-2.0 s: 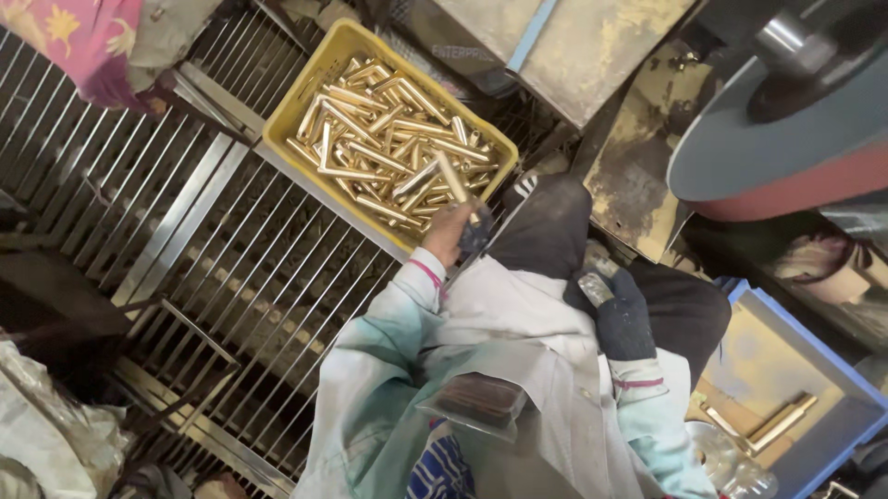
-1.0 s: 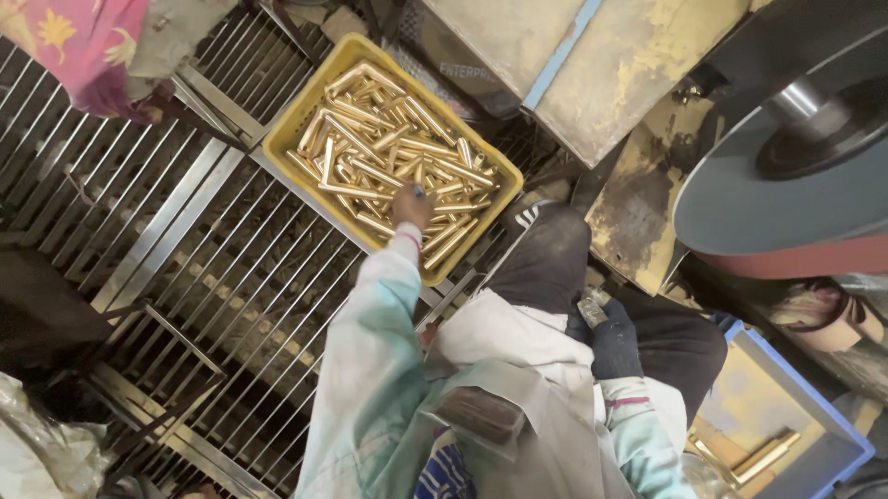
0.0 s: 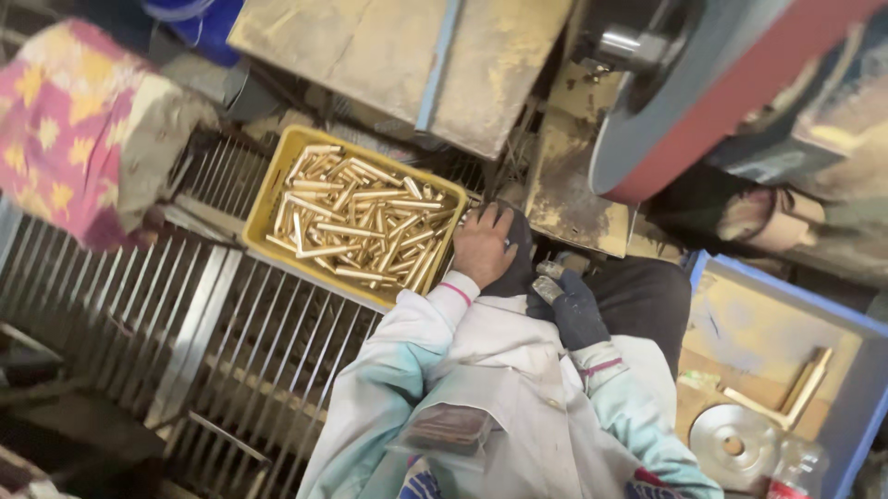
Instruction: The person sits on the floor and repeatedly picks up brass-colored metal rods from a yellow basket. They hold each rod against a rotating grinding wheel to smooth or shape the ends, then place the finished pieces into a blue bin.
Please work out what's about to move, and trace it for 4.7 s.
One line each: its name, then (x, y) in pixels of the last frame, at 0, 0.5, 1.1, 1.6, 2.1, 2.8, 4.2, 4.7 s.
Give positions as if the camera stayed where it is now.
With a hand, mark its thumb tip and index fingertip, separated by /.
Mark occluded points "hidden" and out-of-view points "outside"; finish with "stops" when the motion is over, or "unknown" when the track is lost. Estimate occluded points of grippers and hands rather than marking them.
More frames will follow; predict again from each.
L-shaped brass handle: hidden hidden (882, 438) (882, 438) (882, 438) (874, 433) (860, 433) (719, 376)
left hand: (516, 245)/(512, 207) (517, 227)/(509, 211) (498, 230)/(484, 206) (501, 232)/(491, 208) (496, 231)/(487, 205) (498, 230)/(487, 208) (497, 231)/(487, 208) (558, 314)/(559, 293)
right hand: (539, 280)/(535, 266) (553, 281)/(551, 265) (733, 341)/(746, 333) (746, 399)/(762, 392) outside (873, 424)/(863, 425) (860, 425)/(876, 418) (748, 382)/(766, 371)

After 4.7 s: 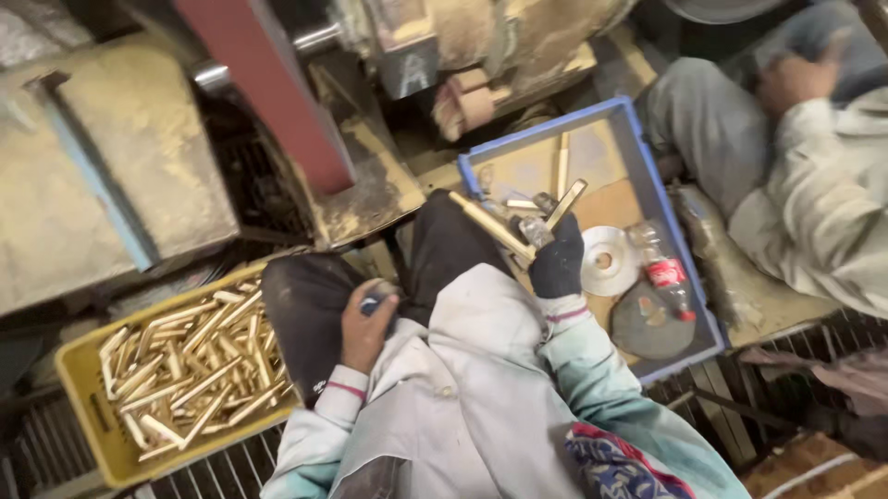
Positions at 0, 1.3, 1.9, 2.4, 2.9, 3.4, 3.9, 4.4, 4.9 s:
L-shaped brass handle: (511, 240) (342, 278) (345, 270) (351, 283) (353, 281) (346, 271) (323, 282) (313, 298) (318, 300)
left hand: (391, 295)/(381, 278) (331, 273)/(339, 263) (332, 268)/(341, 263) (339, 283)/(347, 282) (339, 283)/(348, 282) (330, 266)/(337, 263) (314, 280)/(314, 261) (307, 296)/(302, 273) (311, 302)/(308, 279)
right hand: (535, 223)/(541, 203) (363, 256)/(360, 237) (360, 248)/(361, 231) (364, 256)/(362, 229) (361, 247)/(357, 241) (361, 240)/(356, 226) (362, 286)/(352, 246) (363, 309)/(352, 267) (369, 308)/(356, 266)

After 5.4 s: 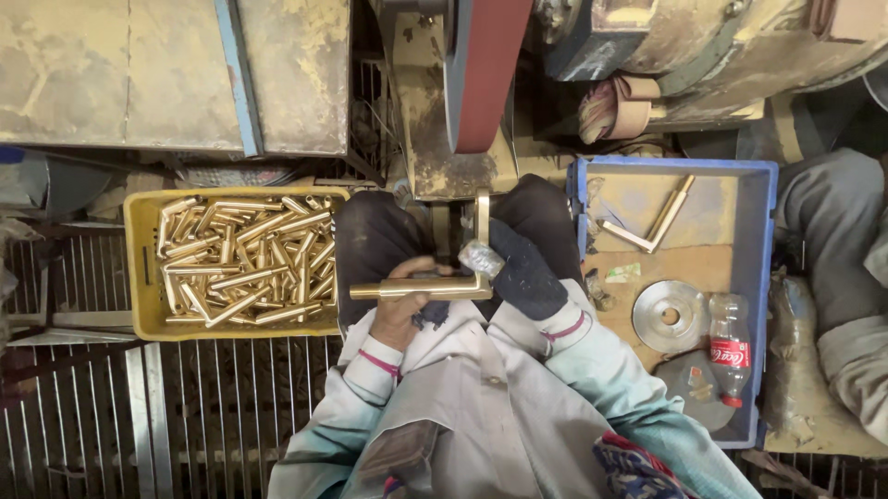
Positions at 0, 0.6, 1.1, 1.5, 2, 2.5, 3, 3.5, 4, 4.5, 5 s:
L-shaped brass handle: (444, 288) (443, 245) (440, 228) (438, 211) (435, 202) (430, 193) (423, 177) (439, 179) (450, 303) (448, 338) (449, 354)
left hand: (425, 293)/(429, 261) (426, 244)/(431, 237) (423, 220)/(427, 221) (422, 201)/(424, 204) (419, 188)/(421, 194) (416, 175)/(414, 181) (415, 157)/(419, 159) (424, 161)/(425, 164) (427, 303)/(432, 280) (421, 355)/(431, 314) (417, 357)/(429, 327)
right hand: (475, 257)/(470, 227) (472, 223)/(467, 206) (472, 201)/(460, 197) (478, 181)/(461, 182) (477, 178)/(459, 190) (458, 180)/(455, 184) (461, 149)/(454, 157) (451, 185)/(451, 181) (478, 260)/(463, 233) (490, 292)/(485, 242) (500, 311)/(498, 265)

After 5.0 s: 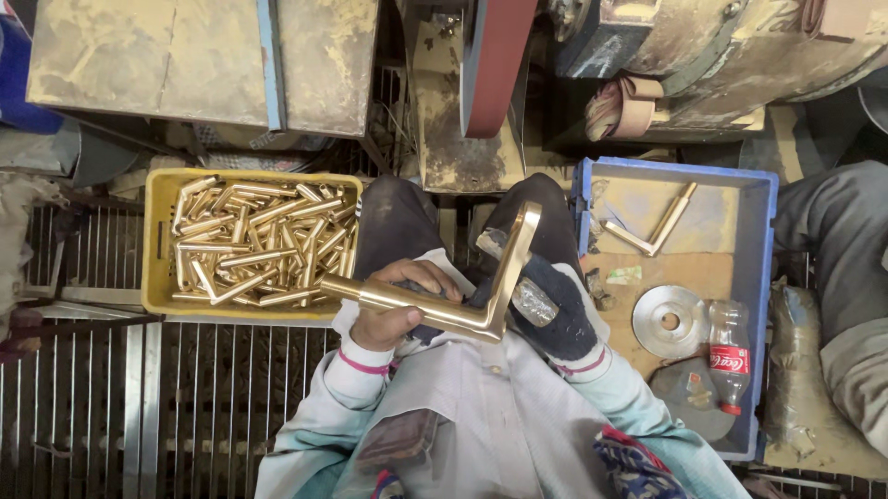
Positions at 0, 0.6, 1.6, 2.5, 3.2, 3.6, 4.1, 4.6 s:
L-shaped brass handle: (451, 315) (450, 295) (452, 193) (446, 203) (512, 213) (513, 200) (479, 219) (477, 207)
left hand: (420, 314)/(434, 289) (423, 295)/(434, 274) (436, 180)/(439, 185) (428, 191)/(434, 192) (442, 276)/(439, 246) (389, 251)/(363, 225) (417, 229)/(425, 204) (454, 233)/(437, 201)
right hand: (503, 278)/(503, 232) (489, 273)/(483, 233) (481, 186)/(480, 176) (493, 193)/(465, 190) (486, 242)/(471, 212) (504, 231)/(501, 194) (490, 248)/(491, 197) (488, 219)/(490, 178)

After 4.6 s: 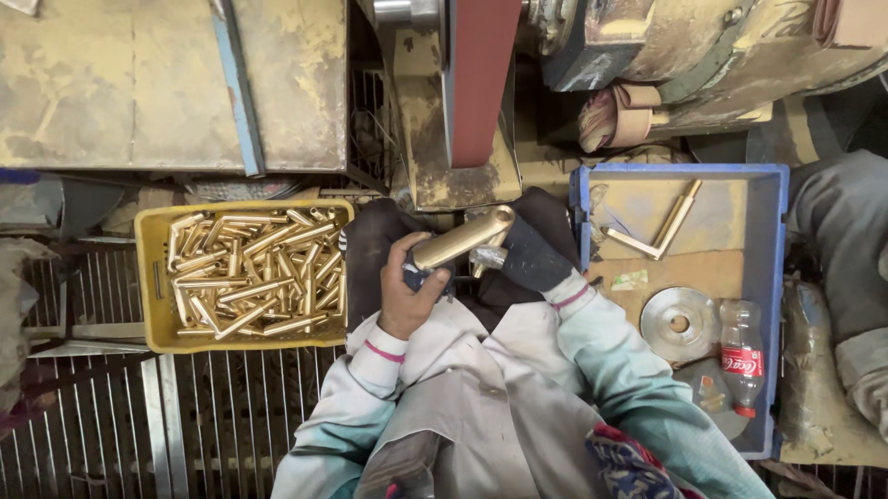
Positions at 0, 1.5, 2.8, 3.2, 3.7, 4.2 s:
L-shaped brass handle: (469, 237) (469, 198) (476, 210) (469, 250) (493, 297) (485, 300)
left hand: (447, 271)/(427, 236) (424, 206)/(424, 198) (414, 179)/(435, 174) (379, 272)/(402, 247) (386, 278)/(358, 248) (431, 338)/(412, 281)
right hand: (482, 247)/(481, 202) (467, 222)/(466, 196) (471, 243)/(481, 202) (479, 274)/(478, 229) (506, 288)/(514, 245) (503, 298)/(504, 256)

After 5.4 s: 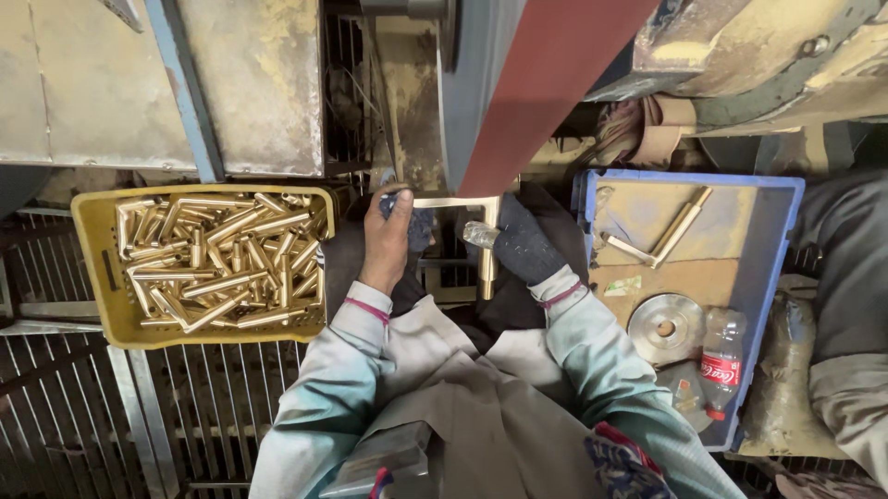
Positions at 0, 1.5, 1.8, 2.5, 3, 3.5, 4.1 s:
L-shaped brass handle: (472, 202) (489, 322) (489, 314) (520, 246) (516, 209) (501, 203) (516, 205)
left hand: (407, 186)/(408, 181) (381, 291)/(360, 260) (423, 313)/(402, 258) (471, 227)/(485, 213) (467, 195)/(479, 188) (447, 188)/(460, 186) (462, 187)/(474, 183)
right hand: (468, 228)/(467, 212) (497, 327)/(526, 297) (505, 328)/(535, 304) (522, 278)/(538, 250) (511, 242)/(536, 211) (495, 233)/(512, 208) (505, 234)/(523, 207)

